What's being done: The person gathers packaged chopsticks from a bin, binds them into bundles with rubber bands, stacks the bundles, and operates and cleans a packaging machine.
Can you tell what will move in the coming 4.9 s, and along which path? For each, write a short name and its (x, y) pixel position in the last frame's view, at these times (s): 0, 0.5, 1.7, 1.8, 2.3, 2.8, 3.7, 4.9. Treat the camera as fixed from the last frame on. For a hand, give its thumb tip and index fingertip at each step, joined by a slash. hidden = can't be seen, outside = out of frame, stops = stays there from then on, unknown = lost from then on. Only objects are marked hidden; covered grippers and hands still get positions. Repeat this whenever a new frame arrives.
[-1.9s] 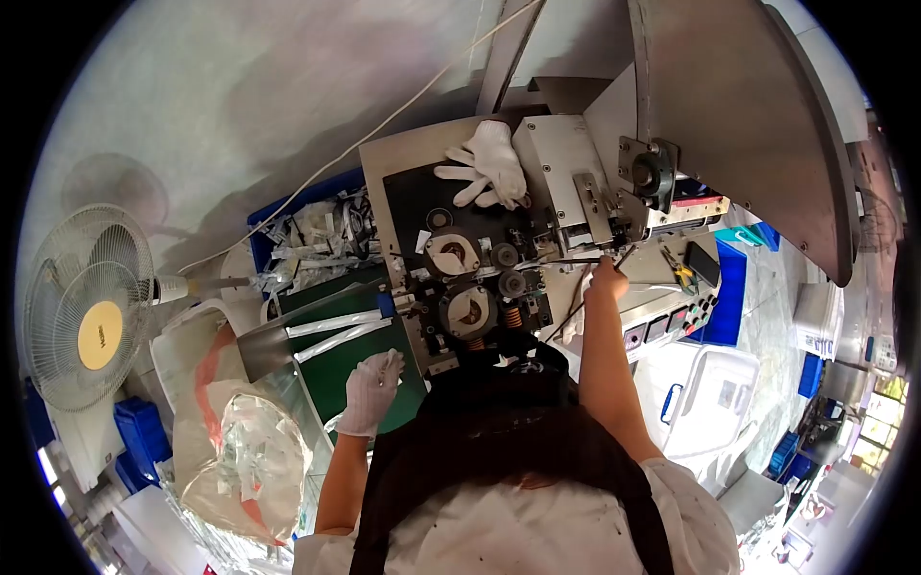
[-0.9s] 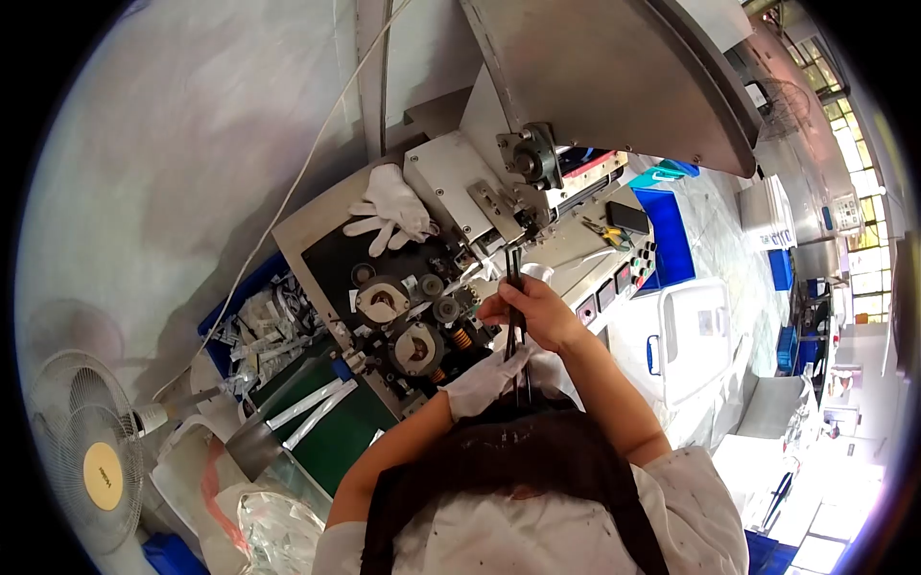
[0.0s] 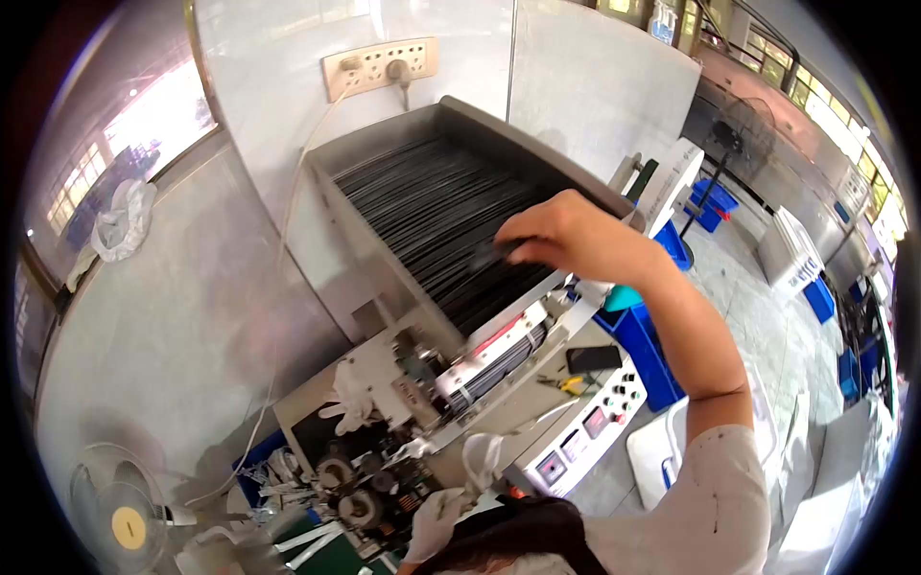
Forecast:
left hand: (457, 497)/(463, 497) (484, 510)/(487, 517) (512, 499)/(508, 499) (512, 501)/(510, 504) (514, 498)/(508, 506) (525, 494)/(519, 502) (522, 502)/(519, 509) outside
right hand: (516, 267)/(504, 246) (646, 169)/(652, 148) (608, 345)/(603, 332) (606, 387)/(604, 378) (609, 400)/(608, 398) (609, 399)/(608, 395) (618, 424)/(624, 417) (545, 489)/(545, 484)

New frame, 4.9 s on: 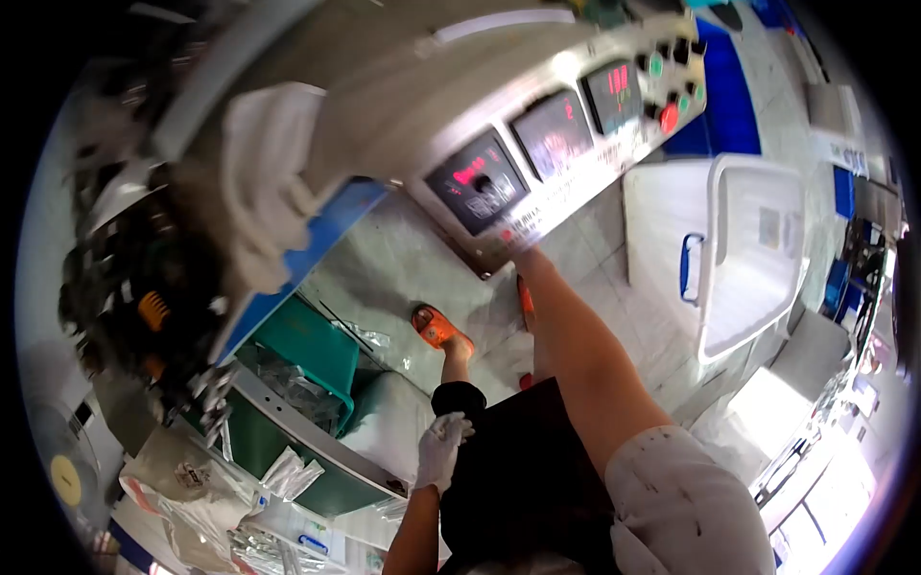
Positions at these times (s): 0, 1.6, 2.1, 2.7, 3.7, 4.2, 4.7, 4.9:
red plastic stool: (527, 381) (527, 381) (527, 381) (544, 393) (506, 391) (515, 392) (522, 392) (526, 389)
left hand: (460, 419)/(464, 416) (510, 410)/(507, 409) (493, 454)/(478, 450) (485, 464)/(463, 463) (500, 510)/(490, 514) (510, 517)/(512, 511) (540, 410)/(532, 400) (538, 393)/(528, 388)
right hand: (482, 221)/(482, 210) (564, 202)/(532, 201) (510, 375)/(511, 353) (550, 423)/(551, 395) (526, 430)/(512, 424) (499, 379)/(505, 383) (541, 382)/(531, 377) (542, 389)/(534, 380)

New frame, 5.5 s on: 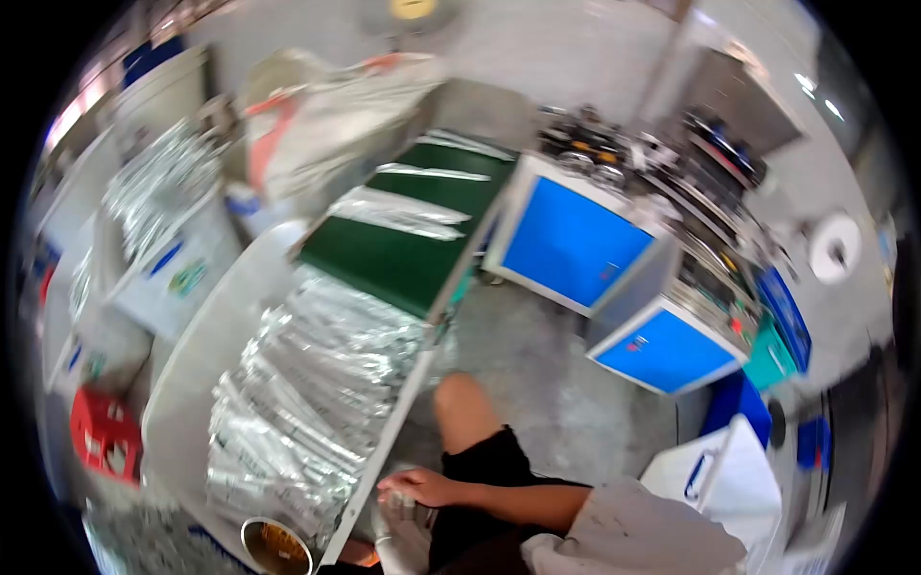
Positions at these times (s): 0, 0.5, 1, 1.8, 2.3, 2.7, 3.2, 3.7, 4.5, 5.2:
white work glove: (404, 529) (510, 457) (655, 291) hidden hidden (622, 213) hidden hidden hidden hidden
bundle of white wrapped chopsticks: hidden hidden hidden hidden hidden hidden (308, 414) (295, 424) (316, 370) (289, 413)
left hand: (377, 511)/(401, 490) (438, 436)/(468, 418) (510, 395)/(518, 387) unknown
right hand: (389, 481)/(383, 487) (467, 380)/(466, 383) (590, 333)/(577, 340) unknown

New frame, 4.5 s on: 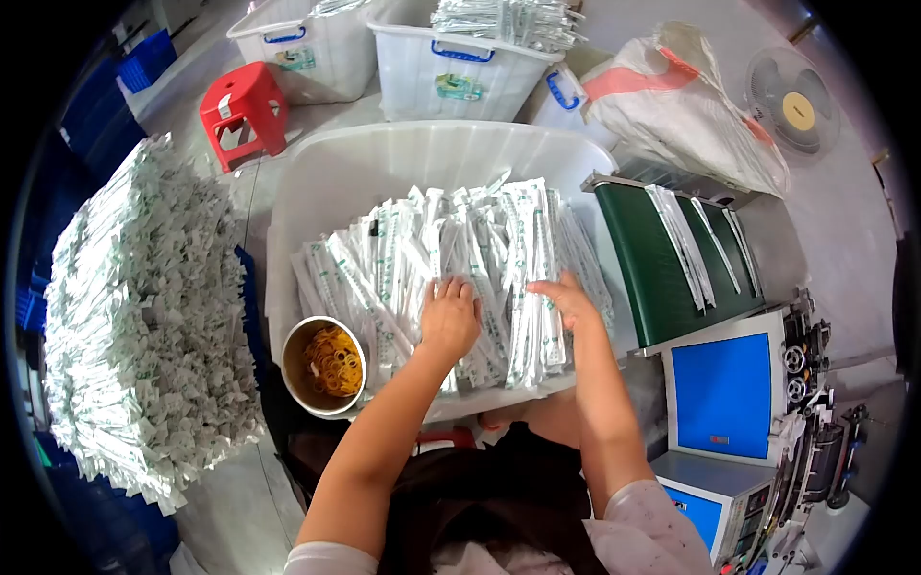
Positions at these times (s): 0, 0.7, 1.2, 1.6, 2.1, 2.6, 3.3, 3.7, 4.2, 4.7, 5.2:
bundle of white wrapped chopsticks: (535, 280) (468, 283) (423, 393) (394, 471) (269, 479) (312, 444) (342, 489) (384, 510) (395, 472) hidden (80, 240)
left hand: (477, 306)/(467, 274) (488, 260)/(471, 254) (429, 413)/(459, 367) (403, 498)/(430, 435) (242, 473)/(252, 450) (296, 459)/(285, 411) (324, 501)/(358, 464) (408, 529)/(433, 482) (394, 527)/(417, 492) unknown
right hand: (528, 287)/(531, 274) (506, 282)/(489, 284) (480, 314)/(501, 227) (338, 399)/(346, 412) (313, 374)/(316, 375) (307, 408)/(306, 401) (402, 473)/(404, 480) (370, 529)/(318, 446) (381, 506)/(346, 436) (312, 411)/(308, 354) (432, 351)/(439, 324)

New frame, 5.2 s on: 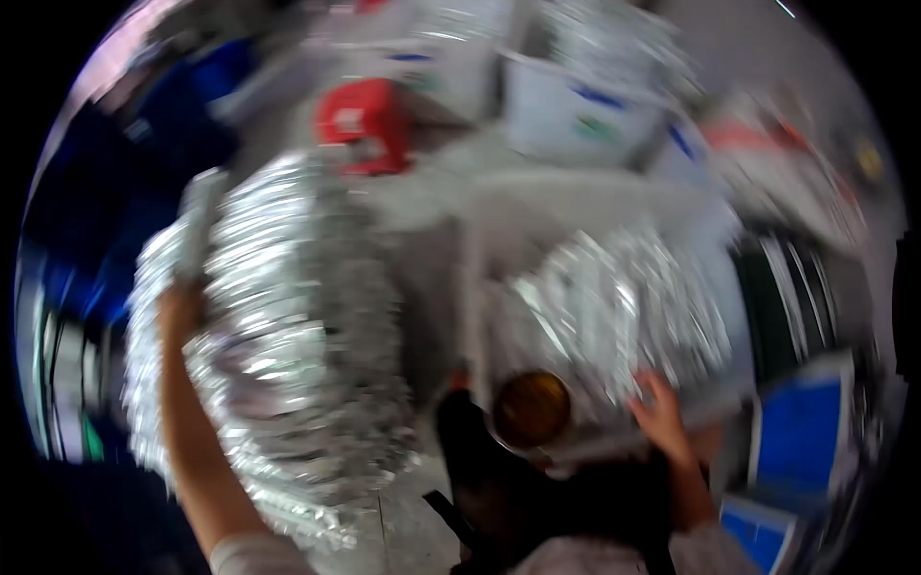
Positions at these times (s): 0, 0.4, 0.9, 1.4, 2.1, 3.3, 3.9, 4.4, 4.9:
bundle of white wrapped chopsticks: hidden hidden (697, 301) (694, 304) (688, 307) (618, 409) (599, 504) (511, 514) (516, 516)
left hand: (196, 290)/(192, 287) (231, 363)/(187, 331) (528, 477)/(519, 459) (531, 471)/(523, 459) (540, 471)/(541, 462) (625, 383)/(627, 373) (605, 511)/(622, 477) (521, 517)/(515, 483) (524, 516)/(515, 479)
right hand: (629, 397)/(636, 375) (658, 328)/(687, 315) (691, 312)/(716, 305) (689, 319)/(704, 302) (687, 324)/(707, 298) (668, 375)/(669, 373) (585, 440)/(563, 448) (530, 420)/(530, 418) (530, 410)/(525, 406)

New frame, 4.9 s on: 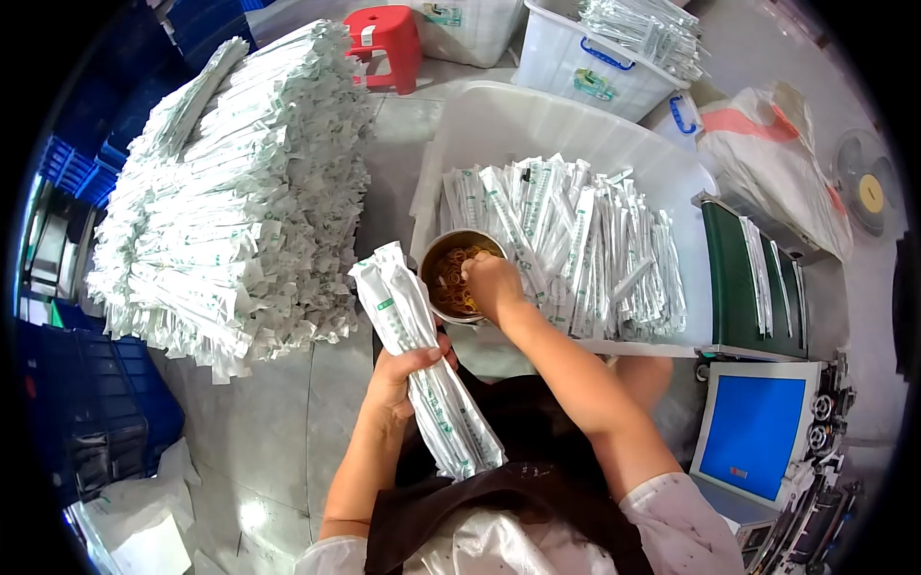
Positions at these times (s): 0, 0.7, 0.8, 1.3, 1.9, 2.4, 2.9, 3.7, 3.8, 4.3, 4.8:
bundle of white wrapped chopsticks: (426, 362) (432, 359) (439, 355) (466, 385) (509, 377) (511, 426) (419, 360) (135, 197) (152, 203) (181, 176) (181, 176)
left hand: (433, 358)/(434, 320) (441, 353)/(440, 321) (447, 350)/(446, 321) (463, 420)/(511, 365) (533, 405)/(553, 365) (532, 456)/(568, 404) (449, 430)/(429, 384) (135, 230)/(117, 217) (162, 244)/(133, 223) (463, 372)/(469, 349) (475, 359)/(475, 346)
right hand: (469, 276)/(464, 273) (465, 286)/(462, 282) (458, 304)/(451, 292) (564, 293)/(556, 301) (573, 328)/(549, 264) (521, 414)/(503, 389) (418, 415)/(406, 362) (605, 286)/(630, 273) (603, 272)/(636, 268) (631, 259)/(648, 256) (611, 269)/(626, 259)

